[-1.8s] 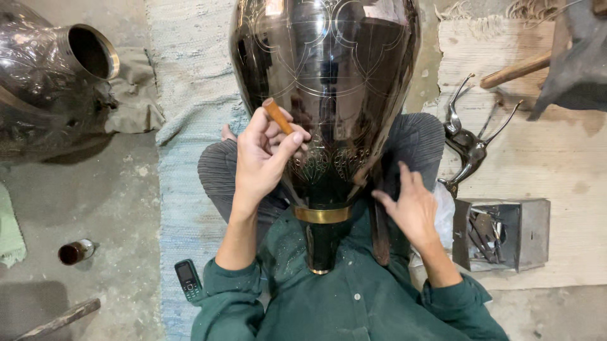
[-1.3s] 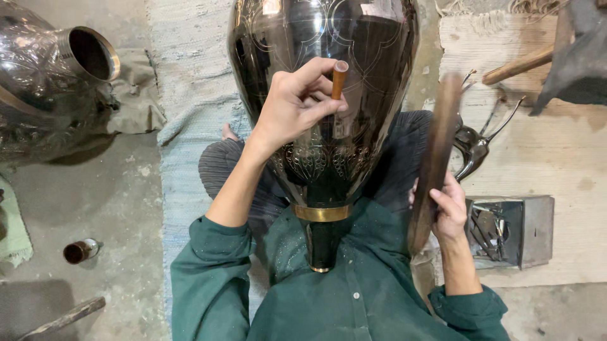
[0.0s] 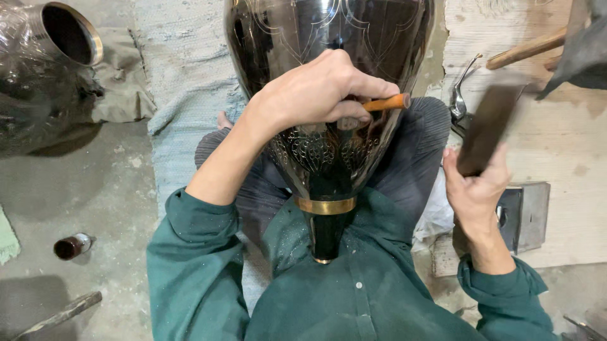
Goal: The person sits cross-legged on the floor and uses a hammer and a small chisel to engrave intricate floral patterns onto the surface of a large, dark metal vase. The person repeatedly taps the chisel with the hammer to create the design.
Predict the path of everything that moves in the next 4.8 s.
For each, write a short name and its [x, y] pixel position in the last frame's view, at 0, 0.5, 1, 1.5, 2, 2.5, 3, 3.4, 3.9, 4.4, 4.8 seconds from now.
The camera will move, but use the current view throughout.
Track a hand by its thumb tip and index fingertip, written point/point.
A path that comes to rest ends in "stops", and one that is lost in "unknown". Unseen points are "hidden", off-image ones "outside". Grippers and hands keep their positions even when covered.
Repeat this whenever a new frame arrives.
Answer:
small orange-handled chisel: [381, 104] [382, 113] [378, 121] [310, 85] [312, 80] [305, 86] [302, 103] [285, 104] [266, 105] [247, 106] [261, 106]
flat dark wooden mallet stick: [481, 152] [463, 165] [487, 176] [453, 128] [450, 68] [392, 38] [353, 71] [373, 89] [370, 106] [468, 92] [450, 144]
left hand: [368, 117]/[395, 86] [366, 125]/[402, 104] [361, 128]/[397, 109] [326, 91]/[305, 69] [325, 89]/[307, 58] [319, 90]/[305, 77] [317, 99]/[300, 90] [318, 100]/[306, 95] [319, 106]/[311, 101] [263, 96]/[253, 97] [279, 114]/[268, 97]
right hand: [451, 153]/[469, 142] [451, 160]/[470, 152] [452, 159]/[467, 157] [438, 150]/[461, 136] [470, 96]/[496, 68] [493, 21]/[467, 4] [469, 37]/[447, 18] [454, 46]/[446, 34] [453, 59]/[437, 39] [508, 99]/[513, 70] [422, 165]/[440, 149]

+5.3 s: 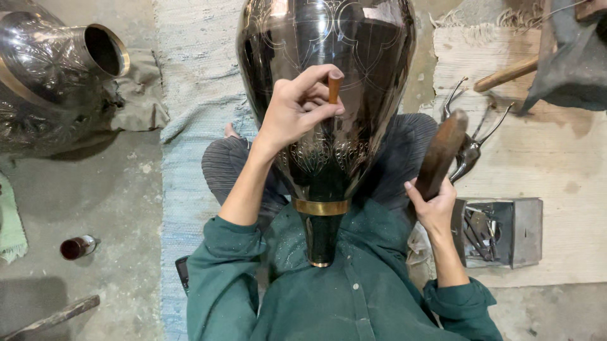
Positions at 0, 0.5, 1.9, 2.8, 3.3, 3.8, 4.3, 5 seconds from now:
small orange-handled chisel: [334, 91] [351, 95] [373, 122] [300, 96] [302, 102] [298, 112] [292, 121] hidden
flat dark wooden mallet stick: [435, 169] [456, 147] [441, 173] [436, 145] [417, 77] [350, 64] [342, 83] [359, 98]
left hand: [339, 105]/[339, 71] [351, 110]/[362, 76] [363, 130]/[392, 112] [316, 105]/[301, 81] [316, 107]/[300, 85] [312, 114]/[297, 106] [308, 119]/[287, 108] [309, 125]/[291, 119]
right hand: [405, 183]/[414, 181] [430, 152]/[454, 135] [431, 177]/[447, 161] [424, 168]/[443, 132] [446, 108]/[440, 68] [400, 56]/[366, 34] [397, 64]/[357, 40] [415, 84]/[368, 56]

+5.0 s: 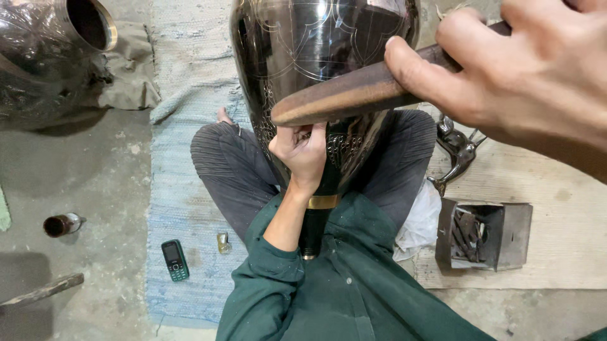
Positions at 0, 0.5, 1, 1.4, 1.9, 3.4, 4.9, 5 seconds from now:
small orange-handled chisel: hidden hidden [307, 84] [346, 75] [372, 88] [379, 109] [349, 81] [351, 82]
flat dark wooden mallet stick: [389, 83] [378, 100] [471, 113] [433, 137] [466, 109] [467, 152] [451, 97] [458, 92]
left hand: [321, 110]/[304, 103] [322, 116]/[307, 110] [321, 94]/[307, 71] [352, 93]/[352, 58] [370, 103]/[386, 70] [370, 116]/[399, 95] [355, 96]/[355, 59] [355, 96]/[355, 59]
right hand: [451, 72]/[405, 38] [436, 82]/[382, 53] [449, 140]/[472, 132] [438, 158]/[446, 139] [473, 140]/[491, 120] [457, 155]/[473, 137] [485, 128]/[484, 89] [486, 119]/[489, 83]

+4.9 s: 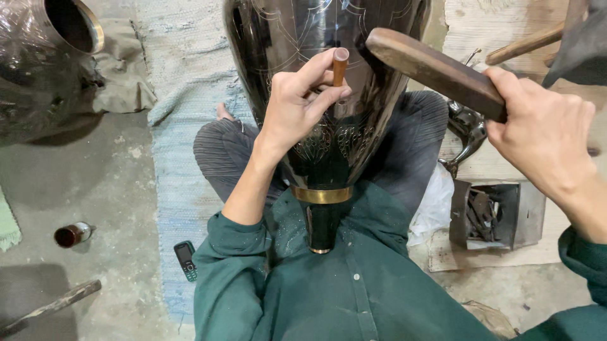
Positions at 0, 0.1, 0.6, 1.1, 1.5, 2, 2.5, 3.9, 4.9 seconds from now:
small orange-handled chisel: [339, 73] [340, 74] [349, 84] [374, 98] [383, 125] [379, 125] [313, 100] [353, 85] [334, 75]
flat dark wooden mallet stick: [455, 81] [461, 78] [478, 72] [455, 139] [435, 161] [483, 176] [441, 109] [471, 83] [537, 32]
left hand: [346, 88]/[343, 48] [346, 89]/[343, 48] [352, 97]/[356, 62] [370, 110]/[394, 81] [366, 129]/[402, 116] [366, 133]/[395, 115] [332, 98]/[305, 83] [358, 97]/[354, 60] [341, 93]/[332, 60]
right hand: [494, 115]/[492, 71] [494, 107]/[497, 66] [490, 106]/[487, 71] [469, 153]/[492, 134] [431, 164]/[451, 147] [443, 163]/[469, 151] [466, 127]/[461, 97] [521, 106]/[514, 67] [537, 64]/[532, 48]

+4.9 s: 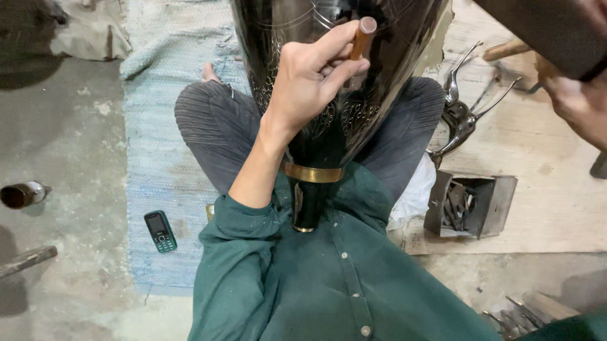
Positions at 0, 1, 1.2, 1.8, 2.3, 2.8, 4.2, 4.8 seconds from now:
small orange-handled chisel: [359, 45] [336, 72] [280, 38] [406, 71] [412, 80] [416, 95] [387, 74] [338, 66]
flat dark wooden mallet stick: [550, 33] [465, 65] [494, 68] [425, 134] [506, 129] [456, 153] [506, 94] [514, 27]
left hand: [362, 67]/[362, 27] [344, 73]/[334, 53] [309, 44]/[289, 27] [398, 90]/[432, 52] [400, 96]/[435, 65] [396, 105]/[437, 84] [380, 88]/[405, 55] [348, 78]/[339, 48]
right hand: [544, 65]/[542, 48] [558, 82]/[535, 39] [536, 106]/[553, 76] [419, 161]/[437, 138] [452, 153]/[477, 137] [441, 160]/[464, 148] [497, 118]/[522, 85] [537, 59]/[545, 14]

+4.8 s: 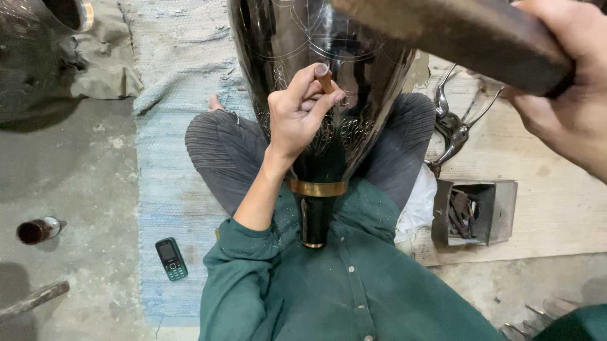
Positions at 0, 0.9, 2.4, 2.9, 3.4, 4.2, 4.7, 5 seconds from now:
small orange-handled chisel: [326, 83] [321, 94] [324, 83] [349, 79] [376, 99] [370, 95] [351, 65] [394, 94]
flat dark wooden mallet stick: [474, 38] [427, 71] [474, 47] [494, 74] [449, 131] [509, 119] [484, 133] [425, 149]
left hand: [336, 94]/[326, 68] [332, 94]/[322, 84] [336, 89]/[321, 61] [354, 94]/[355, 55] [367, 111]/[395, 81] [364, 108]/[385, 76] [357, 79]/[367, 54] [384, 113]/[411, 80]
right hand: [500, 64]/[497, 25] [501, 71]/[485, 31] [492, 79]/[490, 46] [494, 105]/[503, 64] [455, 146]/[474, 129] [455, 147]/[474, 138] [451, 155]/[474, 137] [398, 175]/[409, 162]

